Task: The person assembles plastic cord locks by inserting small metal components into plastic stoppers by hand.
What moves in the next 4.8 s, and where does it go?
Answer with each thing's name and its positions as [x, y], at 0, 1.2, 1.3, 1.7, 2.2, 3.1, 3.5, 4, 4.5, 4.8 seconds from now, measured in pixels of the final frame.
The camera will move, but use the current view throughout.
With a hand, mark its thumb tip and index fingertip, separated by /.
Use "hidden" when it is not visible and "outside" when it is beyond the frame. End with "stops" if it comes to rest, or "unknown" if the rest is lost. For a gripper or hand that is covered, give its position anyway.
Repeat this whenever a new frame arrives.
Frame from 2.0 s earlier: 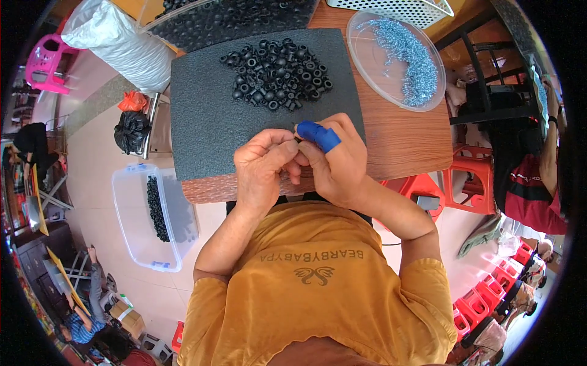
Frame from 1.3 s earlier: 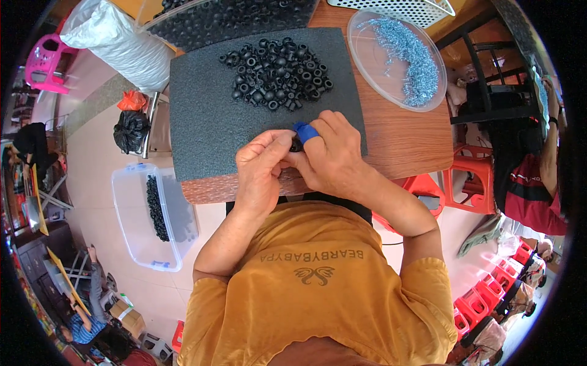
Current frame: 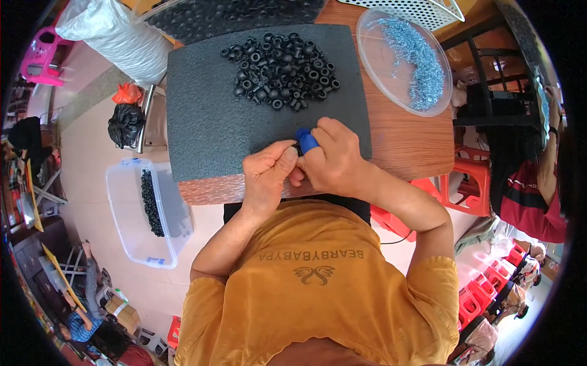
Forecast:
black plastic cord lock stopper: [298, 148] [295, 149] [293, 148] [292, 145] [290, 141] [286, 132] [282, 122] [285, 126] stops
left hand: [294, 150]/[301, 143] [291, 148]/[298, 145] [293, 149]/[300, 146] [294, 150]/[297, 143] [288, 143]/[291, 134] [284, 133]/[291, 124] [279, 124]/[285, 113] [282, 126]/[288, 118] stops
right hand: [305, 166]/[317, 158] [303, 164]/[313, 154] [303, 164]/[313, 155] [309, 166]/[318, 162] [297, 161]/[308, 153] [302, 129]/[309, 129] [297, 124]/[301, 122] [301, 135]/[302, 130] [404, 76]/[406, 70] [399, 78]/[399, 73]

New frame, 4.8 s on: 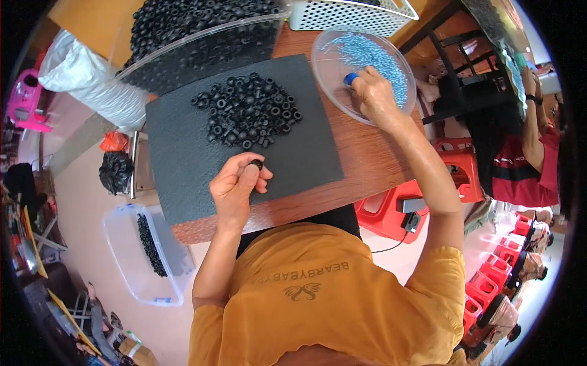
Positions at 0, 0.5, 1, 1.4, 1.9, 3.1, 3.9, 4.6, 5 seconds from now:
black plastic cord lock stopper: [256, 165] [257, 164] [266, 170] [267, 172] [260, 173] hidden [252, 172] stops
left hand: [253, 165]/[259, 157] [254, 164]/[259, 157] [265, 173]/[268, 161] [267, 173]/[271, 162] [256, 174]/[263, 164] unknown
right hand: [362, 93]/[360, 89] [308, 134]/[311, 121] [277, 167]/[270, 153] [279, 167]/[280, 160] [286, 161]/[285, 149] [276, 149]/[270, 135] [274, 153]/[265, 138] [268, 174]/[266, 156] [267, 190]/[263, 180]

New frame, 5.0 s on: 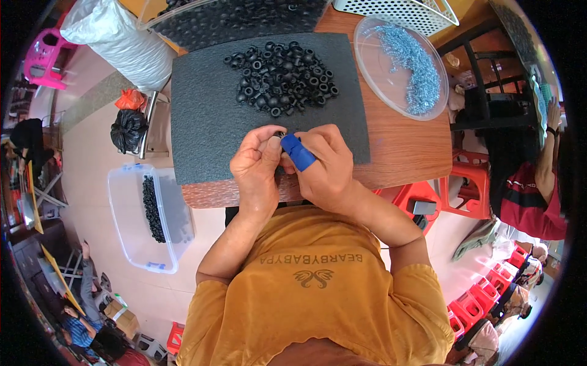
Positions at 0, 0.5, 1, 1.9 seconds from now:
black plastic cord lock stopper: [279, 136] [284, 143] [290, 143] [294, 148]
left hand: [278, 138]/[281, 128] [281, 144]/[282, 132] [287, 146]/[291, 133] [293, 152]/[294, 139]
right hand: [294, 160]/[293, 147] [295, 158]/[298, 142] [306, 141]/[309, 124] [306, 148]/[309, 133]

